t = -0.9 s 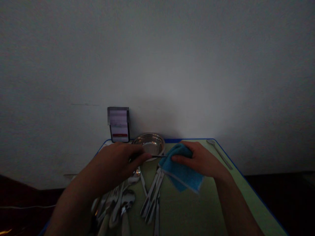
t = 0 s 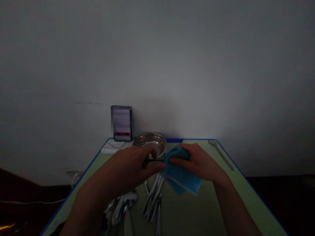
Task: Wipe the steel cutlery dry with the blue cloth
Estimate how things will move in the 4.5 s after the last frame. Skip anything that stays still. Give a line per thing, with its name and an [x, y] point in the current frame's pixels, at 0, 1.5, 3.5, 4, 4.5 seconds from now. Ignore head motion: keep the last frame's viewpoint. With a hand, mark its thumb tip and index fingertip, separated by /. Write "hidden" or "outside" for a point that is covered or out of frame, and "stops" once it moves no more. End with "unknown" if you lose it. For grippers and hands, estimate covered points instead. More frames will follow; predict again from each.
blue cloth: [181, 172] [175, 174] [193, 171] [190, 135] [181, 155]
long-handled steel spoon: [160, 160] hidden [165, 153] [184, 154] [187, 139]
left hand: [164, 165]/[156, 162] [159, 161]/[150, 168] [142, 153]/[140, 160] [178, 162]/[177, 167] unknown
right hand: [171, 161]/[172, 161] [168, 161]/[168, 161] [182, 154]/[183, 155] [205, 125]/[197, 127] [185, 135]/[182, 144]

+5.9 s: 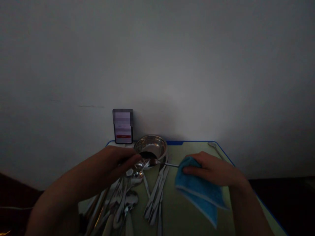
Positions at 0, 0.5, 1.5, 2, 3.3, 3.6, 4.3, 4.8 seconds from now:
blue cloth: [199, 188] [190, 186] [183, 185] [202, 182] [192, 186] [184, 184] [190, 180] [184, 173]
long-handled steel spoon: [175, 167] [175, 170] [166, 163] [178, 161] [174, 164] [172, 159] [172, 156] [171, 153]
left hand: [143, 159]/[139, 169] [166, 173]/[160, 181] [154, 156]/[148, 168] unknown
right hand: [184, 171]/[186, 175] [179, 173]/[180, 176] [173, 168]/[173, 169] [189, 165]/[192, 169] [178, 169]/[180, 172] [172, 166]/[176, 172] [176, 162]/[180, 166] [174, 159]/[175, 159]

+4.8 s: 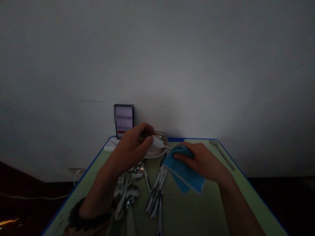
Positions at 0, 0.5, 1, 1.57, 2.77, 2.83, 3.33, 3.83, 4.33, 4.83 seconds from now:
blue cloth: [184, 170] [198, 172] [188, 175] [180, 182] [195, 172] [191, 173] [175, 179] [185, 179] [173, 172] [170, 155]
long-handled steel spoon: [171, 149] [181, 152] hidden hidden [174, 151] [175, 154] [166, 152] [164, 151] [160, 144] [155, 134]
left hand: [154, 137]/[155, 137] [155, 150]/[159, 135] [181, 176]/[185, 153] [170, 165]/[173, 152] [141, 143]/[142, 148] [149, 146]/[149, 151] [157, 149]/[153, 156] [134, 135]/[133, 140] [145, 134]/[142, 126] [144, 129]/[141, 120]
right hand: [175, 156]/[175, 156] [188, 157]/[187, 158] [180, 163]/[181, 164] [170, 163]/[171, 165] [183, 157]/[188, 162] [180, 158]/[185, 164] [166, 157]/[172, 165] [172, 158]/[175, 163] [167, 152]/[169, 155] [159, 139]/[160, 142]

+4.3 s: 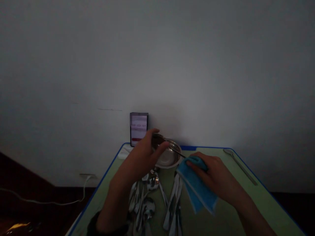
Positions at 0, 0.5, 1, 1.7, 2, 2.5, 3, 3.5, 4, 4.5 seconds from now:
blue cloth: [197, 186] [192, 167] [196, 160] [198, 168] [194, 171] [192, 172] [198, 172] [197, 165] [182, 173] [183, 170]
long-handled steel spoon: [181, 155] [174, 144] [182, 138] [177, 148] [175, 151] [177, 150] [178, 151] [179, 150] [172, 153] [169, 152]
left hand: [167, 144]/[162, 135] [163, 139]/[159, 128] [163, 135]/[157, 125] [143, 129]/[144, 130] [149, 132]/[142, 148] [148, 129]/[151, 129] [140, 130]/[139, 134] [140, 130]/[143, 133] [153, 132]/[161, 139] [144, 131]/[146, 140]
right hand: [189, 164]/[189, 167] [179, 149]/[179, 152] [187, 142]/[184, 146] [185, 157]/[181, 156] [183, 160]/[180, 160] [179, 158]/[174, 160] [187, 157]/[184, 160] [188, 153]/[187, 157] [175, 162]/[176, 164] [174, 158]/[175, 159]

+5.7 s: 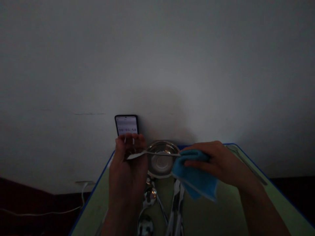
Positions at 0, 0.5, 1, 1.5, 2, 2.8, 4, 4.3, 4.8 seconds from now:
blue cloth: [195, 175] [203, 183] [177, 187] [178, 191] [187, 183] [198, 179] [179, 192] [176, 191] [213, 206]
long-handled steel spoon: [174, 155] [176, 161] [161, 169] [163, 167] [165, 164] [172, 159] [160, 166] [157, 165] [190, 185]
left hand: [117, 141]/[123, 137] [115, 143]/[118, 162] [131, 145]/[128, 170] [135, 144]/[130, 170] [114, 144]/[106, 167] [126, 137]/[129, 139] [134, 142]/[141, 155] [139, 142]/[144, 151] [142, 147]/[149, 165]
right hand: [186, 163]/[180, 156] [186, 167]/[189, 170] [167, 175]/[175, 176] [160, 174]/[171, 176] [171, 167]/[182, 172] [182, 164]/[183, 161] [159, 172]/[164, 173] [160, 173]/[162, 170] [209, 195]/[203, 190]

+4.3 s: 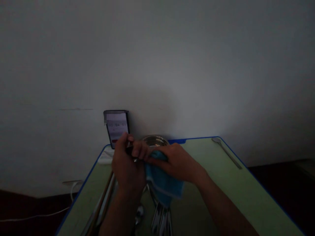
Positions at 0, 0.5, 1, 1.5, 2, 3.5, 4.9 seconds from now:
blue cloth: [163, 180] [196, 191] [209, 204] stops
long-handled steel spoon: [145, 155] [183, 182] [207, 201] [232, 156] [230, 151] [233, 150] [231, 164]
left hand: [128, 135]/[132, 142] [129, 138]/[134, 151] [157, 138]/[163, 148] [208, 146]/[204, 141] [211, 163]/[208, 155] [213, 163]/[210, 155] [134, 181]/[131, 178]
right hand: [148, 162]/[151, 160] [191, 179]/[187, 177] [212, 195]/[199, 173] [232, 160]/[223, 157] [226, 156]/[216, 148] [228, 155]/[225, 147] [180, 181]/[175, 161]

